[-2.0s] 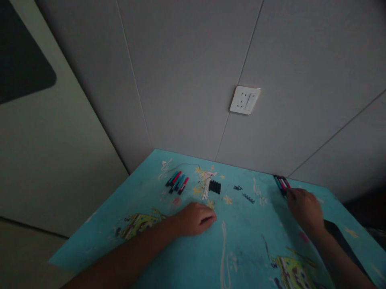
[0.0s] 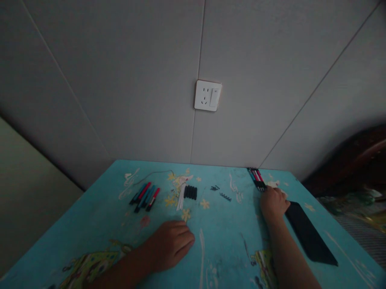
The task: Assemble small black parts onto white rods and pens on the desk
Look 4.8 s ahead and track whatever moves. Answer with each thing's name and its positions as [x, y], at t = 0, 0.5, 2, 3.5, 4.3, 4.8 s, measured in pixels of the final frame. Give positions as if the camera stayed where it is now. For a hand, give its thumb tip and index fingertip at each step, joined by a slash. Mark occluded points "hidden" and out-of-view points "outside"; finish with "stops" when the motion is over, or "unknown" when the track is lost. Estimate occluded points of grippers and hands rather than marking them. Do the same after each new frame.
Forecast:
left hand: [191, 242]/[189, 247] [186, 223]/[192, 213] [175, 209]/[180, 201] [173, 205]/[171, 208] [172, 206]/[168, 210] [172, 206]/[167, 210]
right hand: [270, 191]/[267, 187] [256, 188]/[256, 179] [220, 200]/[217, 195] [217, 197]/[215, 191] [218, 196]/[217, 195] [217, 199]/[216, 198]

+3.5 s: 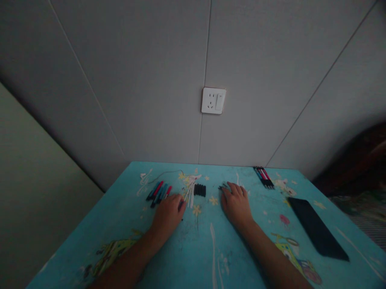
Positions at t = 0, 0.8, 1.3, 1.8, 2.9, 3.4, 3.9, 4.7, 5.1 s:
left hand: [184, 202]/[183, 205] [184, 203]/[180, 206] [183, 202]/[179, 207] [179, 201]/[179, 203] [178, 201]/[176, 205] stops
right hand: [226, 195]/[223, 189] [226, 193]/[225, 193] [225, 196]/[224, 196] stops

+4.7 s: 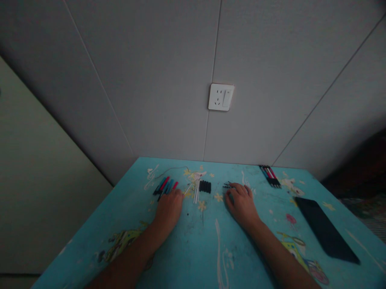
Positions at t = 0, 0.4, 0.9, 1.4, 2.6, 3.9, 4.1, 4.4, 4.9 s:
white refill rod: [188, 189] [189, 189] [188, 189] [190, 190] [201, 191] [206, 197] [207, 199] [207, 199] [207, 205]
left hand: [181, 196]/[180, 197] [181, 196]/[180, 198] [180, 196]/[179, 198] [185, 197]/[181, 198] [192, 196]/[195, 194] [196, 199]/[198, 198] [196, 200]/[199, 198] [196, 201]/[199, 198] [201, 208]/[206, 204]
right hand: [229, 195]/[228, 195] [229, 194]/[227, 194] [229, 195]/[227, 194] [229, 195]/[227, 194] [227, 194]/[226, 194] [225, 201]/[221, 200] [224, 201]/[220, 199] [224, 201]/[221, 200] [221, 205]/[217, 204]

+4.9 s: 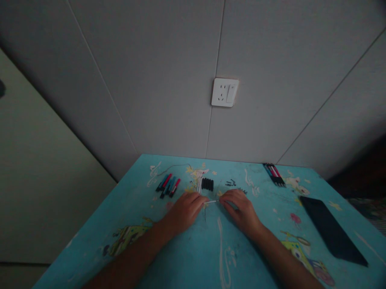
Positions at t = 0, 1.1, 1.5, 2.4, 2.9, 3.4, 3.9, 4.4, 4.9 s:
white refill rod: [210, 202] [208, 200] [207, 199] [207, 198] [208, 200] [208, 202] [202, 206] [200, 212] hidden
black pen grip section: hidden [212, 184] [218, 185] [224, 190] [222, 194] [217, 201] [210, 206] stops
left hand: [203, 205]/[208, 202] [198, 204]/[208, 199] [199, 204]/[207, 198] [201, 204]/[208, 199] [202, 205]/[209, 200] [203, 207]/[210, 202] [206, 211]/[207, 206] [205, 214]/[208, 212] [205, 213]/[208, 209]
right hand: [224, 203]/[220, 202] [215, 200]/[211, 188] [218, 198]/[215, 188] [226, 195]/[223, 190] [225, 197]/[224, 187] [219, 205]/[221, 202] [213, 212]/[211, 211] [214, 212]/[212, 214] [214, 211]/[211, 210]

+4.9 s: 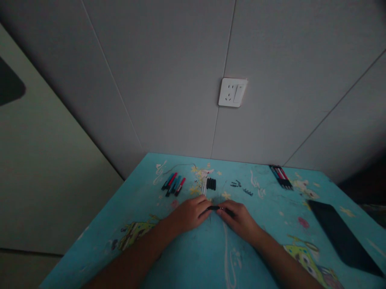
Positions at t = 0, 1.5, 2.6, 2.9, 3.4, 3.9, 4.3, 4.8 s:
white refill rod: hidden [216, 201] [216, 201] [216, 201] [215, 201] [214, 200] [214, 200] [217, 193]
black pen grip section: [214, 208] [226, 203] [226, 203] [226, 203] [226, 203] [225, 203] [225, 203] [229, 196]
red pen barrel: [180, 186] [188, 184] [210, 201] [210, 203] [211, 204] [210, 202] [195, 187] [204, 193]
left hand: [210, 213]/[213, 209] [189, 186]/[188, 185] [209, 206]/[214, 200] [209, 207]/[214, 201] [209, 208]/[214, 203] [208, 206]/[212, 202] [194, 184]/[195, 181] [200, 196]/[207, 193]
right hand: [219, 212]/[216, 210] [245, 192]/[241, 189] [256, 185]/[255, 184] [244, 189]/[242, 188] [219, 207]/[215, 205] [222, 207]/[215, 196] [226, 204]/[223, 198] [230, 199]/[228, 196]

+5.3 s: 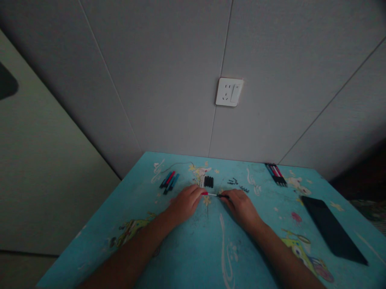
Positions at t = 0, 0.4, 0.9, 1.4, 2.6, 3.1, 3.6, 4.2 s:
black pen grip section: [223, 196] [216, 202] [212, 205] [213, 202] [215, 202] [214, 206] stops
red pen barrel: [204, 193] [209, 200] [208, 205] [207, 202] [207, 203] [207, 204] stops
left hand: [201, 197]/[208, 194] [205, 205]/[212, 200] [209, 210]/[211, 204] [208, 206]/[209, 201] [208, 205]/[210, 200] [209, 209]/[210, 205] [209, 208]/[208, 204] [208, 208]/[206, 206]
right hand: [223, 200]/[221, 196] [218, 206]/[216, 205] [215, 211]/[212, 208] [220, 204]/[219, 205] [219, 208]/[216, 202] [218, 209]/[219, 210] stops

